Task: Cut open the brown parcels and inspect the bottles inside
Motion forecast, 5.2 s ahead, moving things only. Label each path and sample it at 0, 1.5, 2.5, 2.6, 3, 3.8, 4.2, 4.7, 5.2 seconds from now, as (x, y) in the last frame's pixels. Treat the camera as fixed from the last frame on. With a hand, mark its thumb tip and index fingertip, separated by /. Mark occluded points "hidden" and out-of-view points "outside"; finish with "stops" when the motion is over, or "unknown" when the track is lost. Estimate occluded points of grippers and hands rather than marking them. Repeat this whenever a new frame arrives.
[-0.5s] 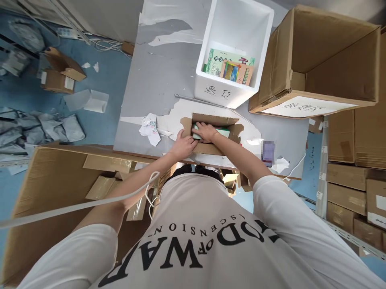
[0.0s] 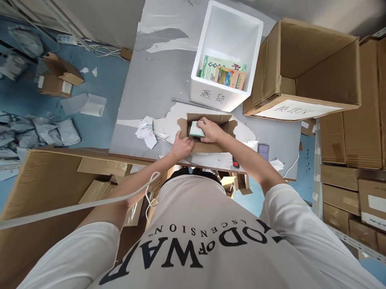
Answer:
small brown cardboard parcel: (208, 132) (207, 122) stops
green and white product box: (197, 129) (216, 151) (217, 150) (217, 149) (212, 149) (215, 150) (211, 148) (213, 150) hidden
pale green bottle: hidden hidden hidden hidden hidden hidden (223, 150) (236, 136) (240, 129)
left hand: (190, 144)/(193, 145) (211, 159)/(216, 142) (212, 152)/(215, 149) (213, 154)/(215, 148) (212, 156)/(210, 146) (213, 158)/(217, 144) (208, 158)/(212, 142) (214, 164)/(206, 133) (226, 165)/(216, 143)
right hand: (202, 139)/(197, 128) (215, 158)/(217, 148) (227, 155)/(220, 150) (229, 152)/(220, 145) (221, 152)/(215, 144) (226, 156)/(217, 149) (231, 157)/(225, 144) (256, 123)/(251, 105) (247, 122)/(241, 102)

